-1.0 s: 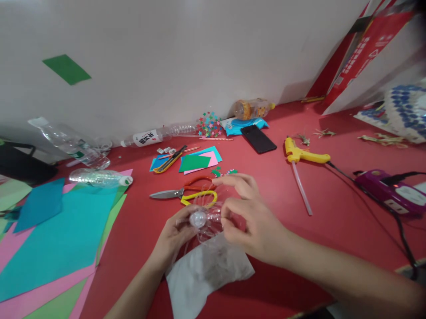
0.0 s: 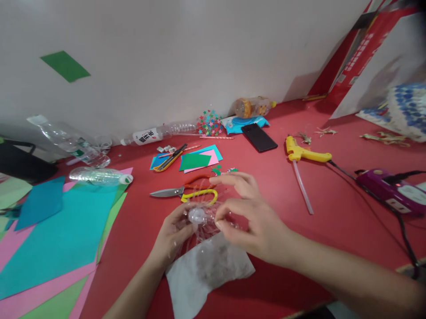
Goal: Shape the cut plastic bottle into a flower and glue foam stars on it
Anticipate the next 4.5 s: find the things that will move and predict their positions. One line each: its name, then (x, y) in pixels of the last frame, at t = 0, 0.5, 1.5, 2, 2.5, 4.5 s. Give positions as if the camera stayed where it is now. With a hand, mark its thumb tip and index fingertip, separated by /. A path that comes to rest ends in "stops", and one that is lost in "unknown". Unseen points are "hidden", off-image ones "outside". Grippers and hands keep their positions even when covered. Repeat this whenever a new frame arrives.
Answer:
clear cut plastic bottle flower: (199, 219) (198, 219) (194, 212) (199, 207) (196, 215) (196, 215)
yellow hot glue gun: (300, 152) (300, 152) (300, 152) (300, 152) (300, 152) (293, 143)
left hand: (200, 222)/(199, 206) (198, 225)/(198, 207) (197, 221)/(194, 204) (192, 215)/(195, 198) (165, 199)/(174, 193) (164, 192)/(160, 191)
right hand: (223, 220)/(221, 227) (234, 215)/(222, 211) (223, 198)/(214, 183) (215, 204)/(207, 192) (216, 200)/(212, 195) (279, 151)/(283, 143)

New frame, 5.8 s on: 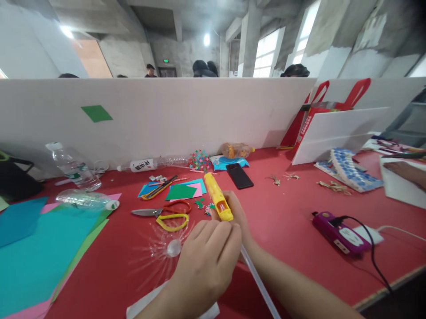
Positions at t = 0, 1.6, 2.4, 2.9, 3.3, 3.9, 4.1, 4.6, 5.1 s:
yellow hot glue gun: (219, 199) (223, 194) (224, 190) (225, 192) (226, 191) (226, 192) (226, 192) (232, 193) (233, 192)
left hand: (231, 236)/(241, 230) (179, 187)/(177, 190) (207, 208)/(207, 208) (205, 213)/(207, 217) (206, 213)/(205, 212) (206, 212)/(207, 214) (207, 211)/(209, 208) (212, 203)/(212, 195) (209, 200)/(204, 203)
right hand: (212, 210)/(212, 203) (217, 198)/(217, 195) (216, 197)/(216, 199) (215, 200)/(215, 201) (214, 201)/(214, 201) (215, 200)/(214, 201) (215, 200)/(214, 201) (216, 204)/(218, 203) (217, 203)/(219, 202)

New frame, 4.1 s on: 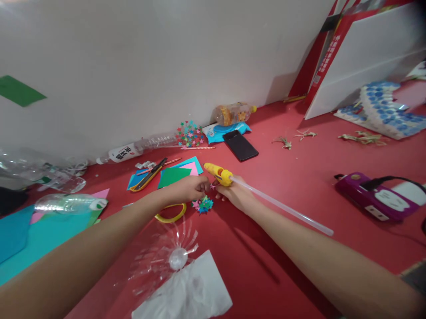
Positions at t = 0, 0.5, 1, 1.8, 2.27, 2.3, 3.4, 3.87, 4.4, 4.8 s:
yellow hot glue gun: (220, 175) (224, 175) (226, 176) (173, 176) (149, 196) (147, 198) (151, 199) (177, 191) (189, 203) (200, 177)
light green foam star: hidden (208, 190) (199, 196) (156, 204) (114, 189) (114, 188) (107, 189) (123, 185) (145, 202) (150, 207)
left hand: (203, 196)/(206, 192) (206, 189)/(205, 179) (193, 195)/(190, 198) (155, 207)/(155, 218) (113, 194)/(120, 197) (112, 194)/(120, 197) (105, 198)/(115, 202) (121, 192)/(126, 198) (144, 205)/(150, 208) (151, 208)/(152, 214)
right hand: (211, 181)/(212, 181) (211, 188)/(214, 187) (206, 197)/(210, 194) (158, 203)/(164, 200) (141, 209)/(165, 221) (139, 211)/(166, 225) (137, 214)/(162, 225) (178, 205)/(179, 197) (190, 198)/(192, 209) (199, 178)/(198, 183)

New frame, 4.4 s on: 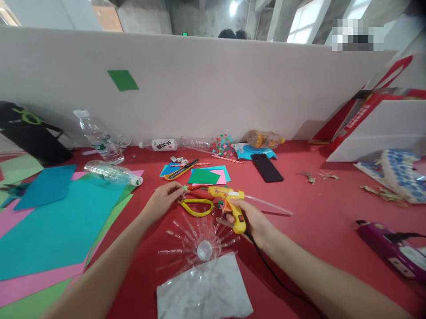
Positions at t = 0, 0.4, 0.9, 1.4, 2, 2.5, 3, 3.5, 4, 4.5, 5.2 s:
clear cut plastic bottle flower: (204, 249) (204, 249) (204, 249) (204, 249) (204, 249) (204, 249) (204, 249) (206, 247) (206, 246) (207, 241) (207, 239)
yellow hot glue gun: (228, 198) (235, 181) (230, 203) (230, 210) stops
light green foam star: (185, 188) (186, 194) (181, 188) (190, 198) (198, 219) (208, 231) (201, 243) (204, 242) (208, 246) (209, 248) (210, 243)
left hand: (186, 189)/(186, 194) (189, 194)/(184, 201) (185, 190)/(181, 197) (192, 201)/(189, 209) (198, 221)/(197, 231) (193, 253)/(202, 250) (199, 268)/(201, 251) (203, 253)/(206, 244) (196, 254)/(205, 246) (196, 258)/(207, 250) (195, 258)/(209, 251)
right hand: (227, 195)/(226, 205) (233, 182)/(229, 186) (230, 213)/(238, 222) (223, 198)/(226, 201) (209, 219)/(204, 223) (216, 227)/(218, 238) (211, 245)/(210, 254) (217, 241)/(217, 249) (217, 249)/(214, 258) (218, 243)/(215, 254) (217, 244)/(215, 251)

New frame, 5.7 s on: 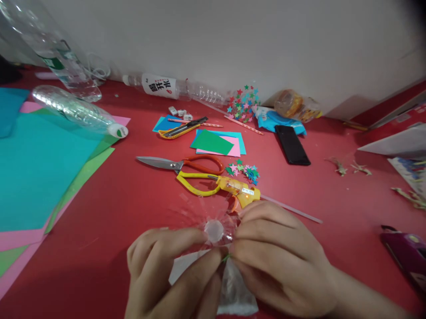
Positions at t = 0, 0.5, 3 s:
clear cut plastic bottle flower: (214, 231) (216, 230) (275, 267)
light green foam star: (225, 257) (225, 258) (269, 250)
right hand: (238, 260)/(229, 259) (234, 254)/(224, 250) (319, 200)/(320, 207)

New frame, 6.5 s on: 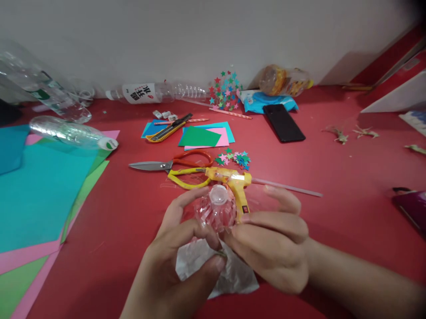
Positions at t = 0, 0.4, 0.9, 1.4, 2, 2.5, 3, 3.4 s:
clear cut plastic bottle flower: (217, 206) (214, 205) (213, 205) (214, 208) (209, 209) (204, 209) (204, 221) (207, 219)
light green foam star: (220, 253) (217, 247) (216, 242) (216, 240) (208, 224) (213, 214) (209, 221) (208, 214)
left hand: (219, 251)/(216, 254) (219, 245)/(212, 251) (222, 241)/(213, 245) (214, 235)/(209, 242) (207, 222)/(209, 221) (197, 220)/(206, 215) (167, 215)/(173, 215) (175, 218)/(166, 223)

